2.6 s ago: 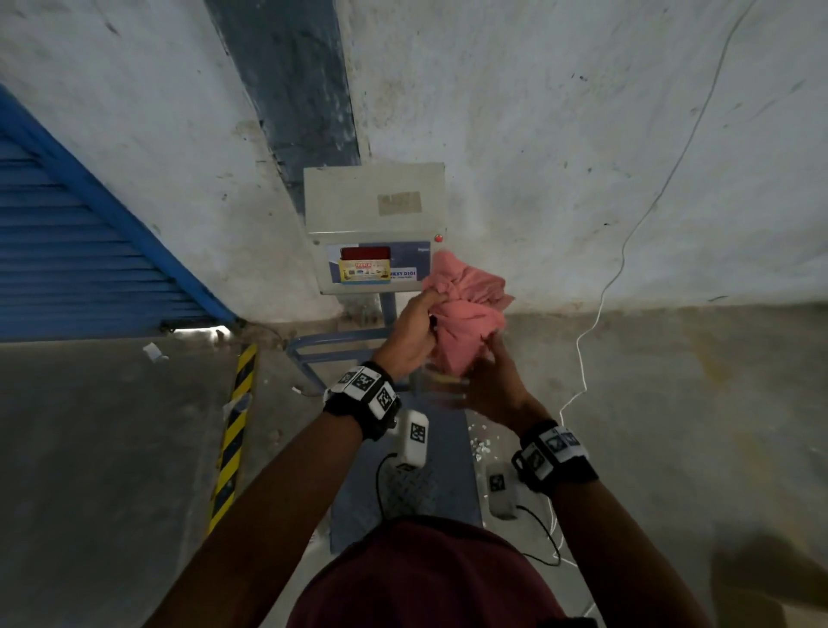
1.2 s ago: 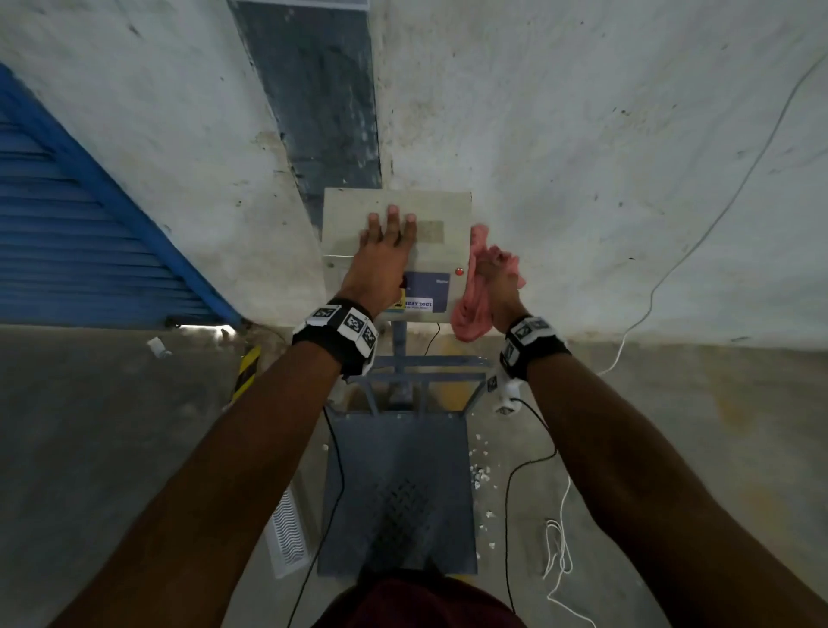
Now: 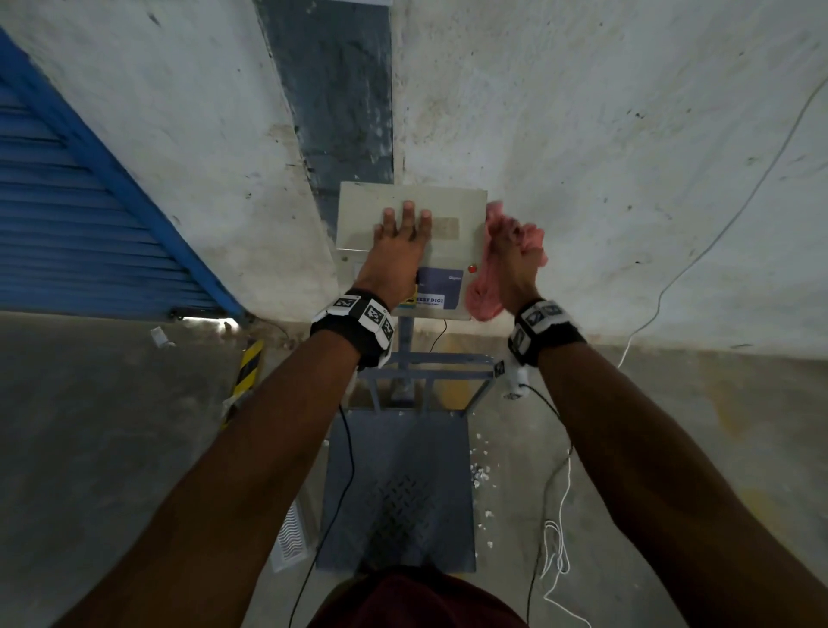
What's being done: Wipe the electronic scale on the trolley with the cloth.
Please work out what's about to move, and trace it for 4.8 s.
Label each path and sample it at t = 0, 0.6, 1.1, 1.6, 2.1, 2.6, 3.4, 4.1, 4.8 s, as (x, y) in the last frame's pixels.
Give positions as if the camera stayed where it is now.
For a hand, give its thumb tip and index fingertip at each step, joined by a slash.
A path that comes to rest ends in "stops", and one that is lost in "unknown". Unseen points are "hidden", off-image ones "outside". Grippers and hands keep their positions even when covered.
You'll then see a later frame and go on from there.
pink cloth: (492, 265) (488, 272) (475, 329) (455, 383) (348, 401) (282, 291) (322, 237) (328, 288) (323, 240)
left hand: (398, 269)/(422, 209) (403, 273)/(422, 211) (397, 267)/(424, 208) (440, 359)/(426, 316) (355, 409)/(347, 384) (277, 287)/(284, 282) (318, 194)/(334, 186) (330, 254)/(340, 282) (322, 198)/(341, 199)
right hand: (493, 232)/(500, 241) (493, 236)/(495, 250) (480, 302)/(476, 309) (464, 346)/(446, 352) (362, 349)/(342, 372) (362, 276)/(376, 205) (369, 275)/(380, 204) stops

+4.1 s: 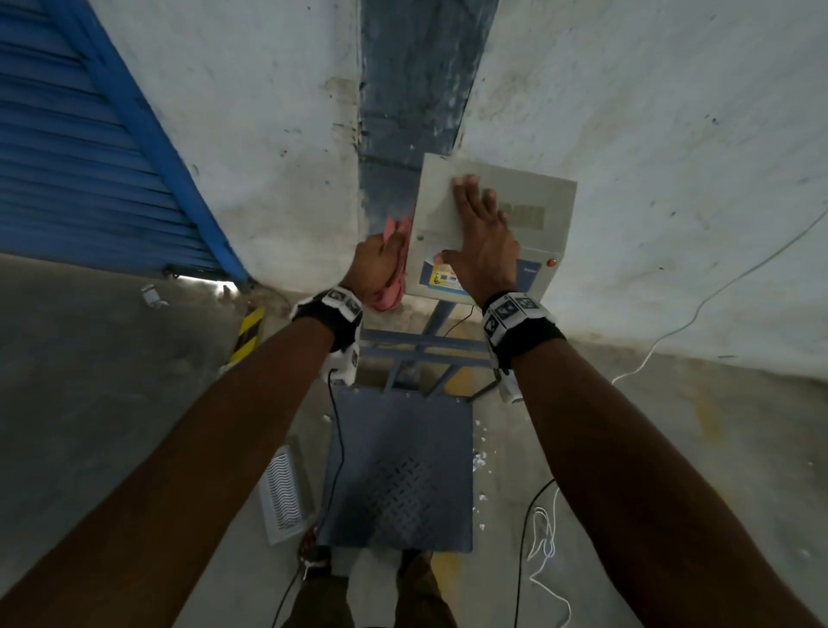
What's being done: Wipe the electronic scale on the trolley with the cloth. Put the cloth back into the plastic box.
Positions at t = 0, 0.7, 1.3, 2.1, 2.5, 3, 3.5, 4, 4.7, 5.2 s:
pink cloth: (393, 264) (404, 212) (399, 305) (330, 476) outside outside outside outside (241, 514) (275, 502)
left hand: (402, 227)/(405, 258) (417, 165)/(427, 169) (404, 263)/(407, 300) (312, 414)/(338, 410) outside/(367, 625) outside outside outside (229, 517)/(226, 503) (269, 479)/(266, 476)
right hand: (440, 258)/(465, 182) (441, 257)/(467, 182) (442, 258)/(465, 185) (369, 439)/(343, 445) (413, 614)/(421, 560) outside outside outside (259, 504)/(259, 509) (277, 479)/(292, 474)

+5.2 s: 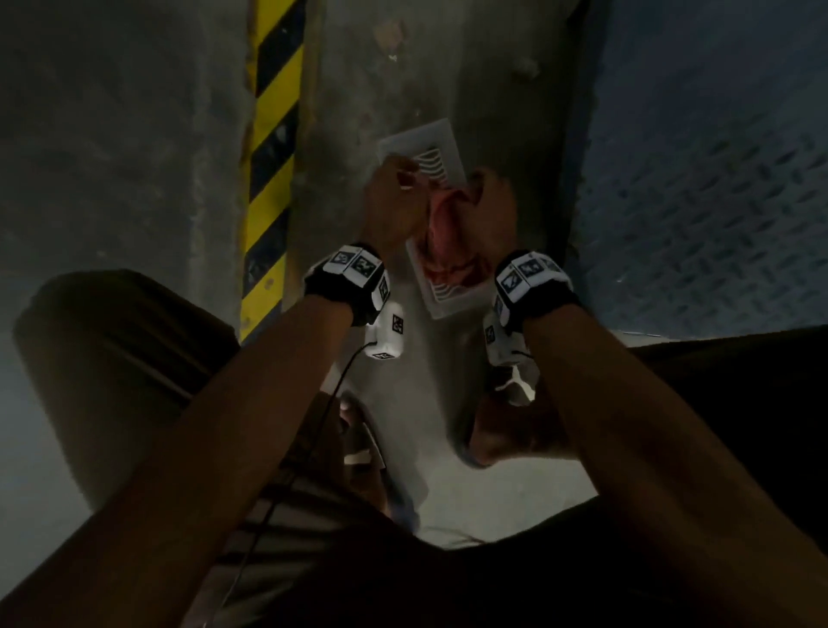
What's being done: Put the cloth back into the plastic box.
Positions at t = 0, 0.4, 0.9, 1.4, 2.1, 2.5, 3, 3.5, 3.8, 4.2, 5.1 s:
pink cloth: (448, 237) (434, 252) (420, 210) (423, 207) (422, 175) stops
clear plastic box: (437, 218) (439, 215) (427, 189) (427, 190) (419, 167) stops
translucent plastic lid: hidden hidden hidden hidden (366, 140) (403, 127) (400, 142) (429, 140) (438, 141) (436, 148) (431, 159)
left hand: (428, 185)/(415, 179) (427, 200)/(422, 205) (398, 185)/(392, 165) (409, 215)/(394, 221) (339, 152)/(337, 137) (405, 160)/(399, 152) (435, 202)/(396, 143) (463, 198)/(422, 146) (464, 202)/(419, 145) (420, 192)/(402, 149) (407, 221)/(410, 118)
right hand: (448, 183)/(471, 183) (440, 187)/(475, 190) (459, 181)/(472, 157) (461, 185)/(467, 190) (461, 172)/(465, 168) (447, 169)/(445, 145) (456, 184)/(442, 161) (482, 157)/(475, 149) (468, 163)/(476, 148) (465, 171)/(475, 155) (457, 162)/(464, 122)

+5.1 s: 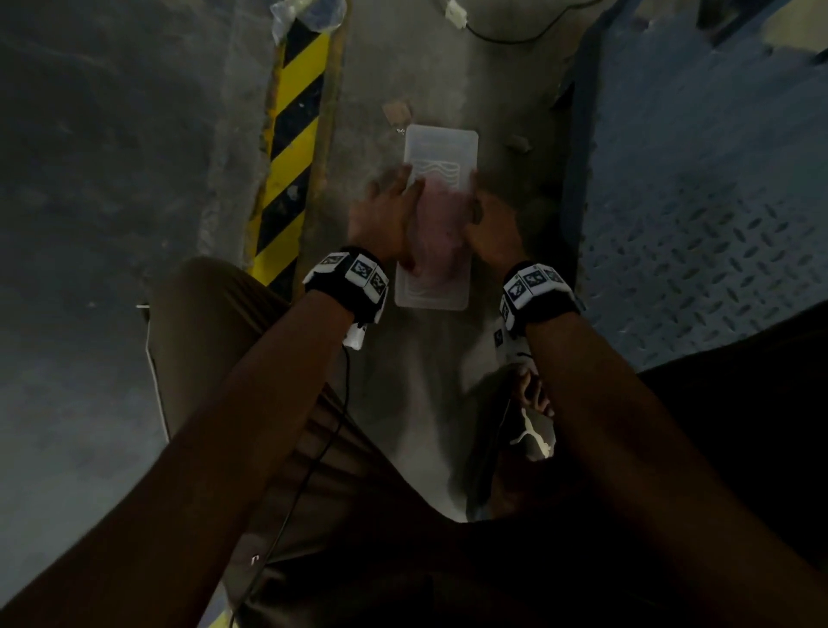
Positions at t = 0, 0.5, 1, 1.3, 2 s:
left hand: (415, 274)/(419, 180) (417, 275)/(419, 189) (413, 309)/(416, 194) (417, 302)/(417, 194) (416, 242)/(417, 140)
right hand: (461, 221)/(466, 186) (431, 255)/(472, 172) (441, 283)/(473, 192) (443, 271)/(469, 193) (445, 238)/(476, 146)

